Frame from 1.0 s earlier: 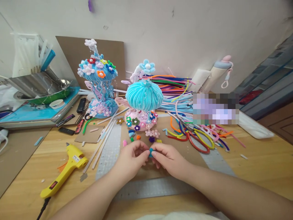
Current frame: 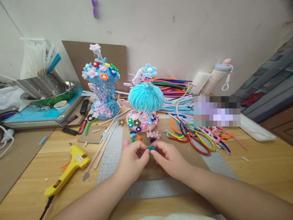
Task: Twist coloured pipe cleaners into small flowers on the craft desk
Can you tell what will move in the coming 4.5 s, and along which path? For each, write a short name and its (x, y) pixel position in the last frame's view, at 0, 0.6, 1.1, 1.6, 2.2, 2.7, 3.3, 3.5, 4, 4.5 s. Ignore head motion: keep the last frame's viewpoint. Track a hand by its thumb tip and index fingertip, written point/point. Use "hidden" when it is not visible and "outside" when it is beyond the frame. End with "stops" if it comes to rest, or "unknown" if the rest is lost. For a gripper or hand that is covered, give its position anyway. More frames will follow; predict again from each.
right hand: (152, 151)/(152, 155) (197, 116)/(196, 116) (224, 112)/(222, 108) (228, 108)/(224, 106) (191, 119)/(188, 115) (200, 110)/(198, 108) (211, 110)/(208, 105) (218, 109)/(216, 106) (222, 112)/(218, 109) (169, 145)/(164, 143)

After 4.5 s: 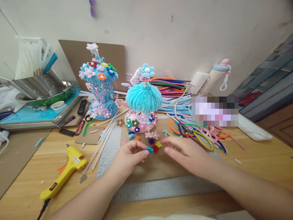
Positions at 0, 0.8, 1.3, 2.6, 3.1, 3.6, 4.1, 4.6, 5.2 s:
left hand: (151, 151)/(147, 150) (151, 150)/(147, 151) (146, 154)/(147, 158) (148, 152)/(148, 155) (147, 147)/(147, 151) (147, 154)/(147, 159) (150, 150)/(146, 155) (149, 151)/(149, 155) (146, 155)/(148, 161)
right hand: (168, 146)/(163, 144) (148, 150)/(152, 157) (151, 153)/(156, 161) (150, 150)/(150, 155) (150, 149)/(152, 155) (151, 154)/(157, 161) (150, 149)/(153, 156) (150, 152)/(154, 161) (151, 155)/(154, 162)

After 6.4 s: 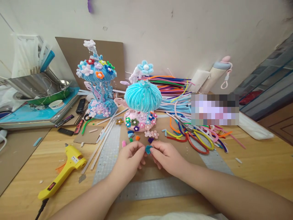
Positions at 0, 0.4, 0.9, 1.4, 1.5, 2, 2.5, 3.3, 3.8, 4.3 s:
orange pipe cleaner flower: (137, 139) (137, 139) (137, 139) (137, 139) (137, 139) (142, 140) (149, 153) (151, 157) stops
left hand: (147, 147)/(146, 153) (146, 154)/(148, 158) (147, 155)/(146, 161) (127, 137)/(130, 135) (131, 139)/(134, 137) (142, 142)/(142, 141) (152, 156)/(150, 154) (151, 158)/(151, 159) (149, 158)/(149, 160) (151, 159)/(149, 160)
right hand: (151, 150)/(154, 159) (151, 154)/(157, 162) (151, 155)/(157, 163) (154, 148)/(155, 151) (154, 146)/(155, 148) (153, 144)/(151, 144) (151, 151)/(152, 152) (152, 157)/(150, 160) (156, 156)/(155, 162) (153, 158)/(153, 161)

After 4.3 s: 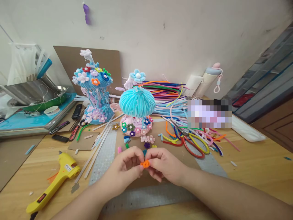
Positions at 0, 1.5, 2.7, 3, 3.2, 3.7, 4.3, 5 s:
orange pipe cleaner flower: (146, 164) (145, 160) (146, 161) (145, 163) (146, 163) (144, 161) (145, 164) (148, 175)
left hand: (145, 166)/(143, 166) (140, 163)/(145, 162) (145, 160)/(144, 161) (144, 162)/(144, 165) (145, 161)/(146, 165) (145, 155)/(142, 159) (147, 161)/(145, 163) (150, 172)/(145, 170)
right hand: (148, 164)/(148, 167) (151, 162)/(145, 164) (149, 161)/(146, 168) (150, 164)/(147, 171) (151, 162)/(150, 172) (143, 159)/(144, 161) (146, 162)/(146, 162) (147, 170)/(149, 169)

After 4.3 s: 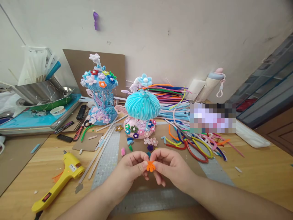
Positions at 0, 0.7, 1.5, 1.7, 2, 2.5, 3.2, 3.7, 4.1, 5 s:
orange pipe cleaner flower: (151, 166) (154, 177) (150, 163) (151, 169) (152, 178) (148, 164) (151, 163) (153, 163) (150, 159) (148, 160)
left hand: (152, 163)/(150, 166) (157, 175)/(150, 172) (154, 162)/(153, 168) (155, 170)/(152, 178) (156, 185)/(154, 191) (153, 168)/(151, 171) (152, 165)/(146, 159) (151, 166)/(149, 164) (147, 165)/(149, 167) (145, 164)/(146, 171)
right hand: (151, 164)/(151, 164) (153, 173)/(154, 171) (153, 165)/(150, 164) (155, 172)/(147, 169) (155, 180)/(149, 181) (157, 169)/(154, 161) (153, 167)/(149, 161) (154, 167)/(151, 160) (153, 165)/(151, 164) (152, 165)/(154, 171)

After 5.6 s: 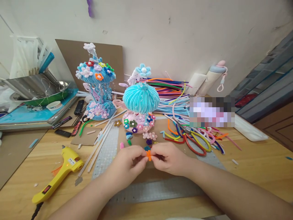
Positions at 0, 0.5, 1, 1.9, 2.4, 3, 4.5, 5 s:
orange pipe cleaner flower: (149, 155) (147, 154) (146, 155) (145, 152) (144, 152) (144, 151) (146, 152) (149, 157)
left hand: (147, 159)/(148, 165) (151, 155)/(148, 157) (152, 155)/(148, 156) (150, 154)/(146, 155) (149, 152)/(147, 153) (147, 152)/(147, 155) (150, 152)/(148, 155) (149, 153)/(150, 160)
right hand: (155, 158)/(156, 164) (152, 157)/(149, 157) (152, 157)/(149, 161) (150, 155)/(149, 156) (149, 154)/(148, 156) (148, 154)/(150, 155) (149, 155)/(148, 156) (153, 156)/(152, 158)

